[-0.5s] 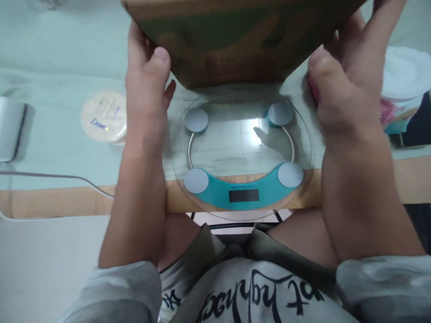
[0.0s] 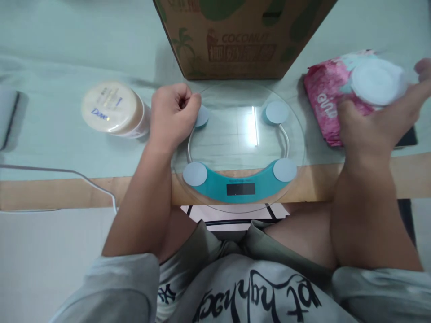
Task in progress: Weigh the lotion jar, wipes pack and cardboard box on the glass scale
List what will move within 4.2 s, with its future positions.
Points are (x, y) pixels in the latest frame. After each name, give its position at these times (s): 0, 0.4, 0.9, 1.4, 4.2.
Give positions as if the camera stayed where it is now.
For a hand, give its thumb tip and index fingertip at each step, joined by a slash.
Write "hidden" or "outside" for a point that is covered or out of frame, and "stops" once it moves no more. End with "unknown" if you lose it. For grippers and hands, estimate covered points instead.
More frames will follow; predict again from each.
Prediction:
pink wipes pack with white lid: (350, 94) (355, 99) (366, 109) stops
left hand: (198, 102)/(182, 110) (195, 100)/(186, 108) (183, 106)/(171, 125) (205, 110)/(177, 137) (146, 129)/(84, 76)

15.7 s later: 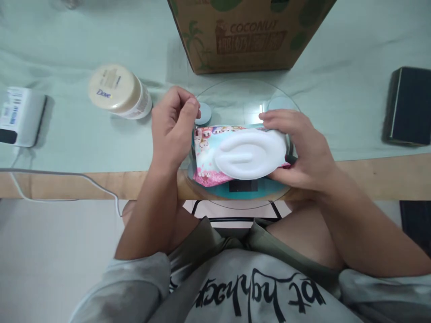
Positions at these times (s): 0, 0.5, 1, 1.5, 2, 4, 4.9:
pink wipes pack with white lid: (241, 154) (241, 154) (249, 154) (249, 154) (250, 154) (236, 150) (375, 102)
left hand: (199, 105)/(196, 114) (223, 115)/(225, 126) (266, 181)/(271, 134) (263, 179)/(263, 131) (253, 160)/(266, 137) (135, 94)/(134, 130) (133, 111)/(94, 75)
right hand: (258, 167)/(257, 132) (280, 160)/(261, 117) (263, 171)/(263, 124) (260, 168)/(257, 128) (260, 169)/(253, 131) (240, 168)/(229, 108) (336, 108)/(413, 38)

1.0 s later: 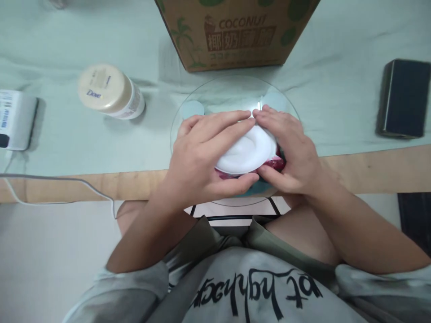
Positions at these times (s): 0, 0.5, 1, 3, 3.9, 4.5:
pink wipes pack with white lid: (241, 151) (241, 151) (242, 150) (228, 148) (362, 93) (362, 93)
Dove lotion jar: (110, 92) (110, 92) (110, 92) (110, 92) (112, 91) (197, 116)
left hand: (257, 177)/(261, 129) (255, 175)/(253, 126) (243, 157)/(256, 133) (122, 92)/(124, 130) (124, 111)/(82, 74) (202, 168)/(149, 53)
right hand: (256, 167)/(253, 120) (253, 165)/(248, 124) (253, 165)/(245, 127) (233, 165)/(219, 105) (327, 101)/(401, 27) (249, 143)/(245, 119)

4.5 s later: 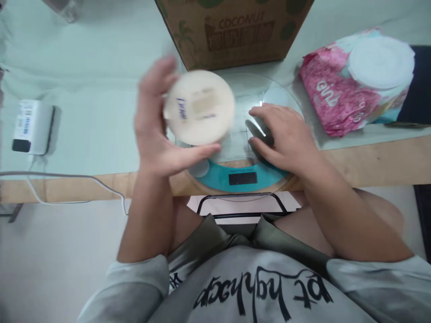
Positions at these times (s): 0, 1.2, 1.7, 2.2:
Dove lotion jar: (200, 109) (247, 126) (175, 111) (104, 96)
left hand: (206, 164)/(154, 55) (260, 175)/(255, 92) unknown
right hand: (251, 139)/(247, 115) (261, 134)/(246, 114) (266, 132)/(246, 116) (284, 78)/outside

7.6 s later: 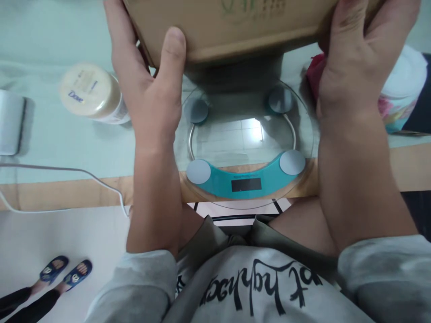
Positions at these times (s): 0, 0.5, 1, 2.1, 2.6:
pink wipes pack with white lid: (397, 90) (397, 90) (397, 90) (285, 105) (260, 146)
left hand: (154, 61)/outside (179, 45)/(173, 46) (186, 97)/(182, 101) (190, 90)/(183, 108) (224, 128)/(231, 97)
right hand: outside (335, 6)/outside (330, 118)/outside (303, 148)/(330, 86) (296, 146)/(271, 104)

